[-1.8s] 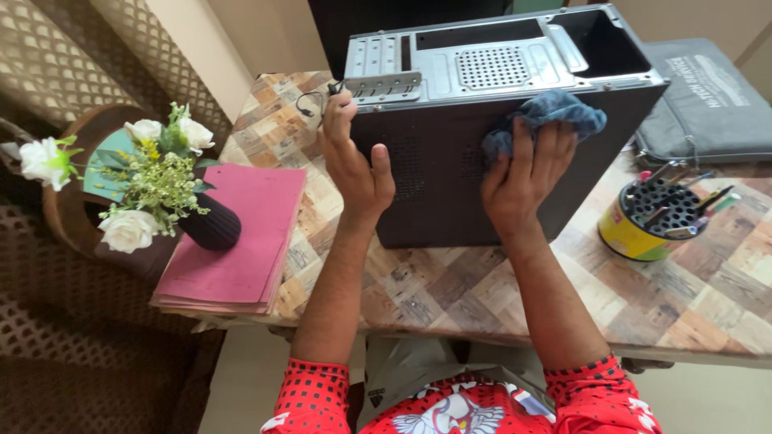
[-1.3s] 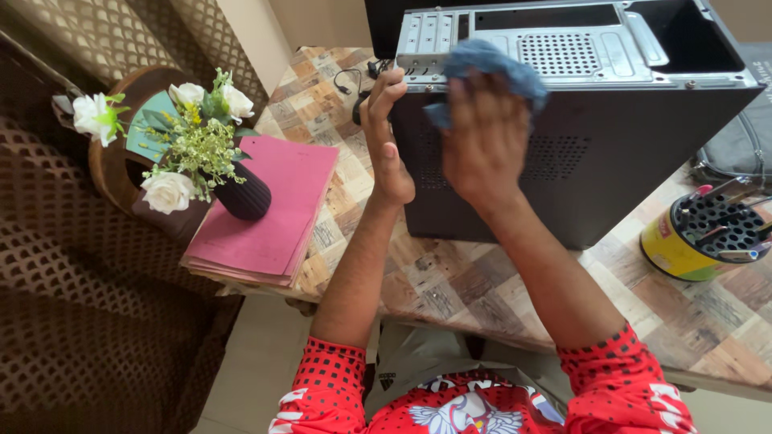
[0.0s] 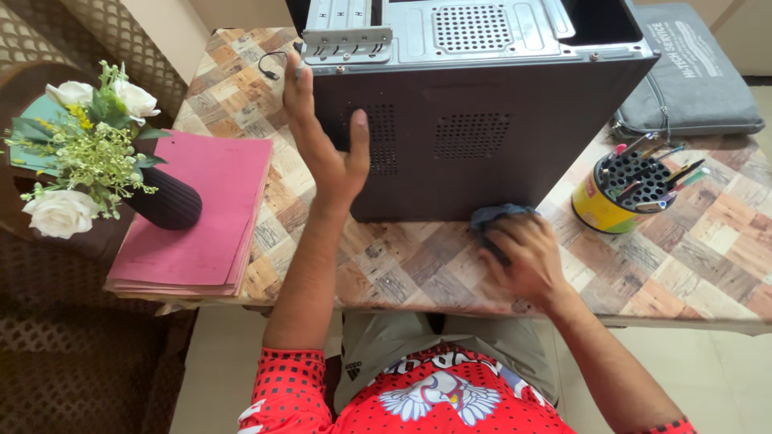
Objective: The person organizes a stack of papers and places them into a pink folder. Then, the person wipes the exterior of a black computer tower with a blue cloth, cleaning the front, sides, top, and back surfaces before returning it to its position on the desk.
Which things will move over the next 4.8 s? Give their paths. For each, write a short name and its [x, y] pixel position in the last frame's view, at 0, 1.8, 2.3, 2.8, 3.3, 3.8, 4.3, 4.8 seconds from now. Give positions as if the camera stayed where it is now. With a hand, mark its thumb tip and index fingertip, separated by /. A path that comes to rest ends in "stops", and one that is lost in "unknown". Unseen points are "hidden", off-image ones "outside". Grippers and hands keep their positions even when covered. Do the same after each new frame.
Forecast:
black computer tower: [464, 108] [436, 125] [458, 121] [445, 121] [432, 121] [424, 112] [272, 54] [219, 24]
blue cloth: [501, 227] [494, 277] [494, 277] [494, 277] [494, 277] [494, 277] [494, 277] hidden
left hand: [359, 111]/[306, 75] [339, 131]/[313, 117] [367, 147]/[356, 136] [369, 160]/[360, 139] [436, 219]/[371, 185] [397, 218]/[318, 203] [221, 60]/[124, 24] outside
right hand: [488, 250]/[489, 232] [427, 119]/[415, 3] [420, 104]/[426, 9] [360, 100]/[363, 64] [496, 195]/[545, 145] [445, 195]/[501, 140] [290, 47]/outside outside

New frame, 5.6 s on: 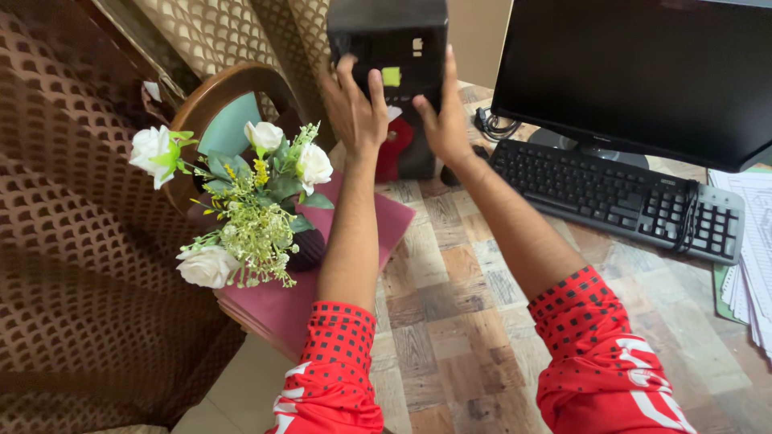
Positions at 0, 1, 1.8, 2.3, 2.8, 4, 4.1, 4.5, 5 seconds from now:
black computer tower: [392, 84] [400, 85] [415, 89] stops
blue cloth: hidden hidden outside [628, 380] [631, 278] [632, 318] [634, 342] [687, 428] [687, 428]
black keyboard: [615, 199] [615, 199] [615, 199] [615, 199] [615, 205] [616, 231] stops
left hand: [373, 69]/[348, 54] [366, 61]/[333, 43] [578, 304]/[568, 268] [592, 323]/[583, 288] [606, 252]/[594, 201] [602, 266]/[596, 214] [605, 261]/[604, 213] [770, 379]/outside outside
right hand: [417, 100]/[453, 49] [422, 151]/[442, 89] outside [629, 376]/[643, 350] [617, 266]/[663, 232] [607, 314]/[642, 282] [609, 348]/[635, 320] [765, 397]/outside [721, 400]/outside

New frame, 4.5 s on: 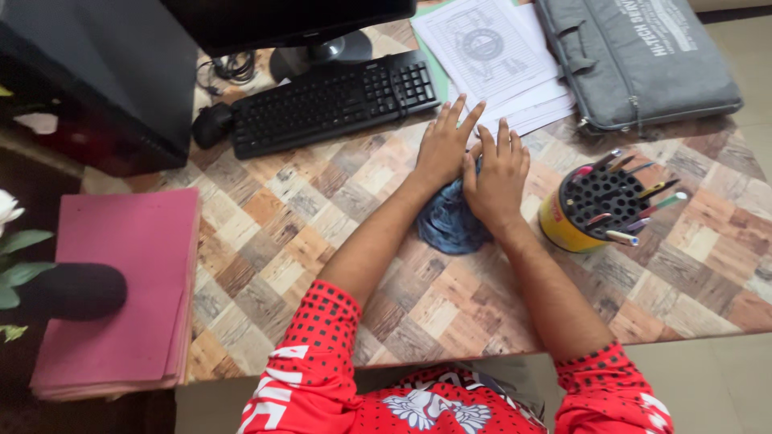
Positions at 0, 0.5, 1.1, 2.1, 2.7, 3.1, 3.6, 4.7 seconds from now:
blue cloth: [456, 217] [456, 217] [507, 194] [546, 335] stops
stack of white printed papers: [495, 63] [495, 63] [495, 63] [485, 77] [493, 81] [497, 113] [493, 168] [461, 223]
green folder: [464, 54] [464, 54] [464, 54] [467, 48] [476, 53] [487, 97] [491, 162] [452, 228]
left hand: [486, 146]/[483, 103] [509, 128]/[502, 94] [507, 139]/[502, 104] [496, 119]/[474, 85] [494, 133]/[482, 100] [487, 174]/[482, 137] [463, 239]/[467, 198] [436, 252]/[409, 217]
right hand: [465, 160]/[479, 128] [462, 181]/[490, 143] [521, 209]/[525, 180] [504, 90]/[538, 61] [503, 108]/[530, 82] [503, 154]/[531, 127] [483, 233]/[517, 201] [483, 241]/[530, 206]

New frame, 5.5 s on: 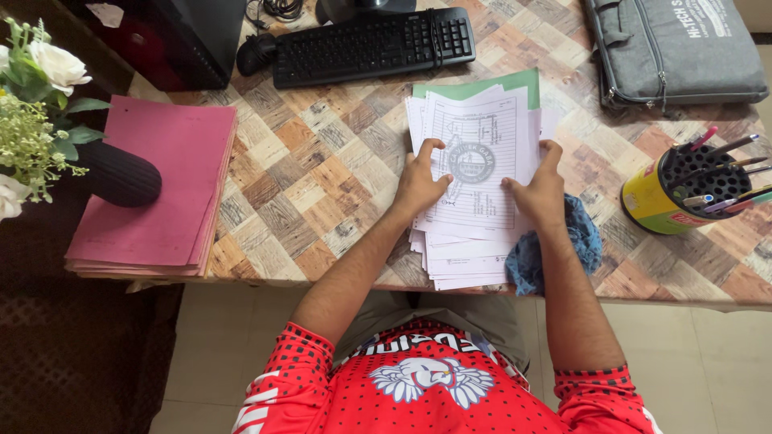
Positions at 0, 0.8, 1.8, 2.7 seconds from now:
stack of white printed papers: [473, 181] [469, 180] [478, 129] [470, 102]
green folder: [475, 145] [466, 141] [471, 209] [471, 209]
left hand: [449, 180]/[442, 146] [440, 176]/[439, 139] [436, 135]/[451, 130] [416, 128]/[436, 121]
right hand: [505, 181]/[544, 143] [502, 178]/[527, 137] [515, 135]/[550, 103] [497, 139]/[486, 128]

